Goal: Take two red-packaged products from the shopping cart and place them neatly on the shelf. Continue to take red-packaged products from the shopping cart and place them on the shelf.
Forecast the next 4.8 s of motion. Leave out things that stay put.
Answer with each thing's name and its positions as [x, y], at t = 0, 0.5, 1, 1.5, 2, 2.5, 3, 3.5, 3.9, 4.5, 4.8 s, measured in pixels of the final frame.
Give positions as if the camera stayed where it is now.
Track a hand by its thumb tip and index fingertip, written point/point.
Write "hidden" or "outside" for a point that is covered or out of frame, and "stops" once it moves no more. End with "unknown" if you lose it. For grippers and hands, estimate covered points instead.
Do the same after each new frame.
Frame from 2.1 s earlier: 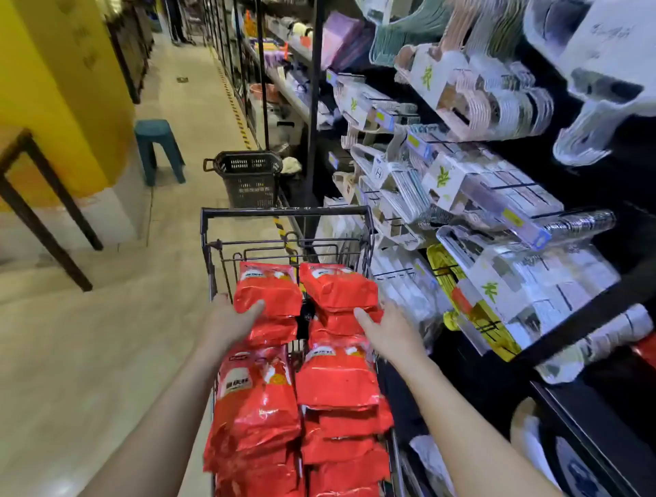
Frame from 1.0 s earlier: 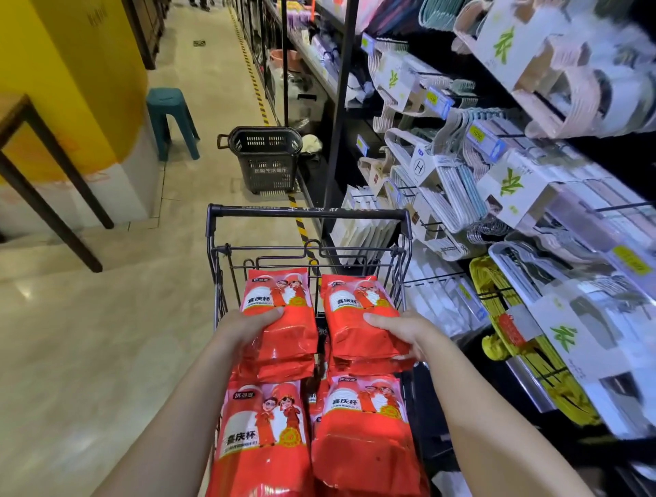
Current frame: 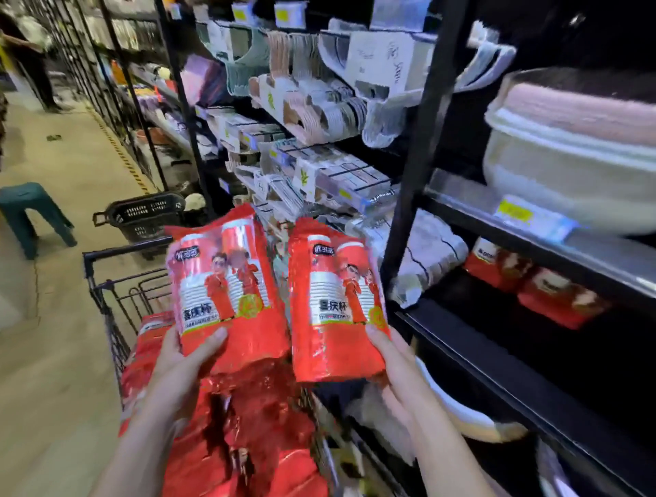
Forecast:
red pack of paper cups: [226, 297] [442, 361] [610, 380] outside outside outside [651, 340] stops
red pack of paper cups: [336, 305] [617, 437] outside outside outside outside outside stops
left hand: [226, 337]/[212, 314] [426, 408]/[404, 371] [591, 415]/[554, 369] [629, 385]/[599, 342] [636, 356]/[597, 310] [635, 349]/[598, 313] [595, 396]/[569, 366] outside/[459, 486] outside/[288, 480] outside [117, 429]/[86, 431]
right hand: [365, 330]/[360, 321] outside/[613, 465] outside outside outside outside outside outside outside [275, 453]/[306, 421] [241, 364]/[276, 343]

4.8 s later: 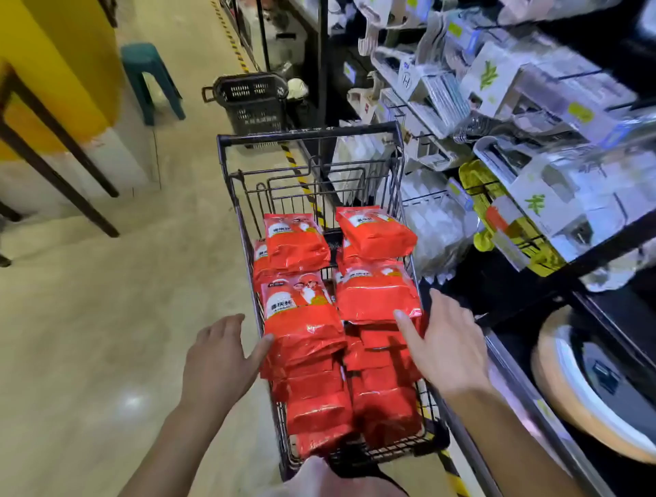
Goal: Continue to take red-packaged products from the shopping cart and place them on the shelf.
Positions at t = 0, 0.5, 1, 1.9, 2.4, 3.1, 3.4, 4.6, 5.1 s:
red pack of paper cups: [301, 316] [302, 312] [305, 311] [324, 400] outside hidden hidden outside outside
red pack of paper cups: [376, 292] [372, 288] [381, 293] [496, 486] outside hidden hidden outside outside
left hand: [271, 335]/[239, 323] [312, 303]/[273, 319] [317, 317]/[295, 329] [325, 428]/[307, 375] outside outside outside outside outside
right hand: [400, 311]/[433, 294] [381, 265]/[405, 274] [385, 288]/[398, 289] outside/[500, 470] outside unknown

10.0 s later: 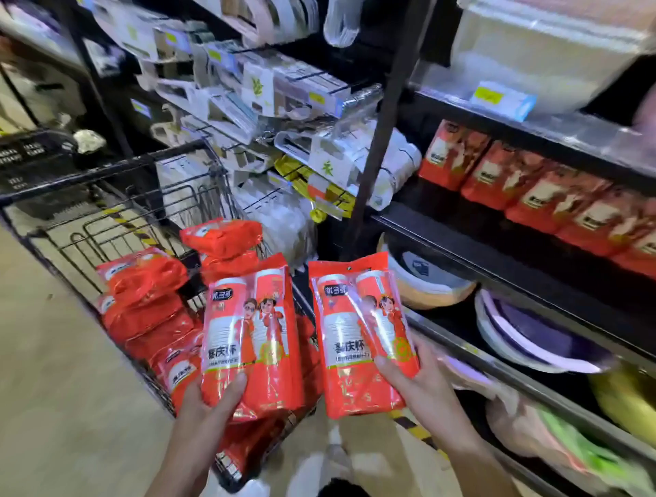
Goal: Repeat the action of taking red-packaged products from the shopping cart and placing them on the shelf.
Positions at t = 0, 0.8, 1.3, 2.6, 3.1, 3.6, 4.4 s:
red pack of paper cups: [251, 340] [465, 242] [470, 195] [442, 174] [443, 174] [449, 164] [449, 164]
red pack of paper cups: [362, 334] [597, 310] [554, 241] [494, 194] [494, 193] [501, 187] [501, 187]
left hand: [246, 375]/[239, 367] [463, 281]/[428, 264] [469, 223]/[441, 212] [429, 184]/[417, 169] [435, 184]/[415, 166] [433, 230]/[420, 209] [353, 375]/[320, 354]
right hand: [375, 358]/[390, 332] [573, 345]/[585, 329] [534, 270]/[562, 259] [483, 206]/[514, 201] [485, 205]/[520, 200] [525, 254]/[545, 248] [488, 397]/[495, 379]

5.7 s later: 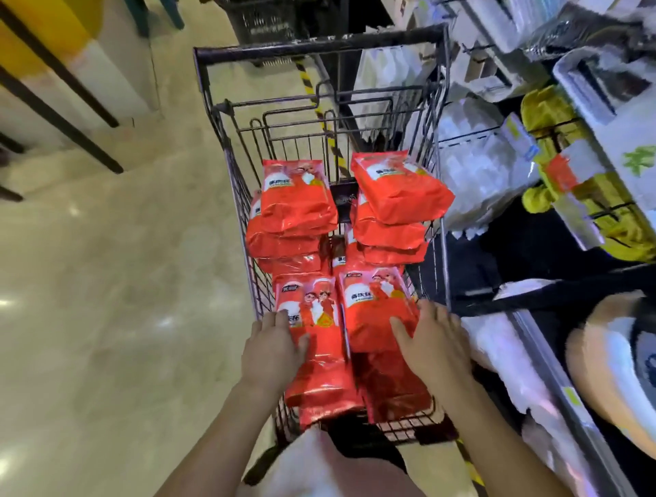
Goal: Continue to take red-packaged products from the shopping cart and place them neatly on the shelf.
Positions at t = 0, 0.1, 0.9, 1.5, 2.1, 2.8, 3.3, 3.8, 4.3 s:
red pack of paper cups: [311, 320] [311, 320] [317, 322] [315, 339] [327, 443] outside outside outside outside
red pack of paper cups: [376, 307] [376, 307] [383, 310] [402, 343] outside outside outside outside outside
left hand: [308, 331]/[285, 314] [310, 321]/[285, 304] [330, 324]/[290, 328] [324, 359]/[296, 343] [324, 495]/[296, 395] outside outside outside outside
right hand: [395, 314]/[424, 299] [391, 305]/[422, 294] [370, 300]/[399, 306] [404, 363]/[413, 340] outside outside outside outside outside

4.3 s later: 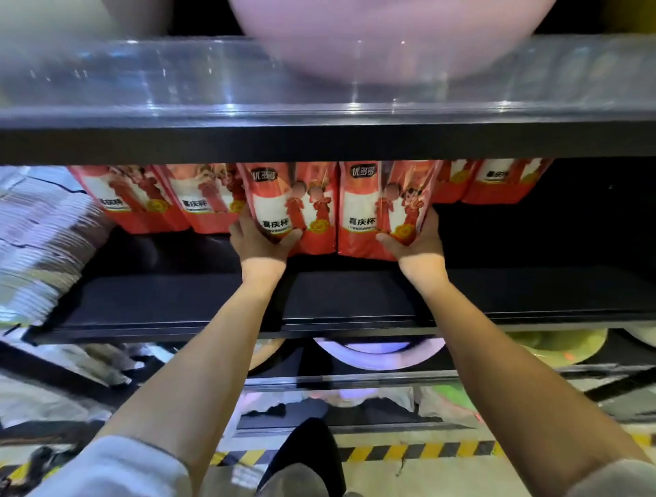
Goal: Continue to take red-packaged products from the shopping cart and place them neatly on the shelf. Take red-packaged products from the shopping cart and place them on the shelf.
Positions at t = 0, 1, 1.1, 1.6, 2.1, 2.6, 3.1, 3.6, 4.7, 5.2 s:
red pack of paper cups: [293, 208] [292, 204] [293, 204] [290, 190] [290, 190] [290, 190] hidden hidden hidden hidden
red pack of paper cups: [384, 209] [369, 207] [370, 206] [368, 189] [368, 189] [368, 189] hidden hidden hidden hidden
left hand: [300, 232]/[251, 212] [290, 213]/[258, 209] [285, 218]/[259, 213] [258, 344]/[239, 315] outside unknown
right hand: [378, 239]/[413, 208] [366, 206]/[400, 184] [369, 210]/[404, 188] [413, 324]/[441, 292] outside outside outside outside outside outside

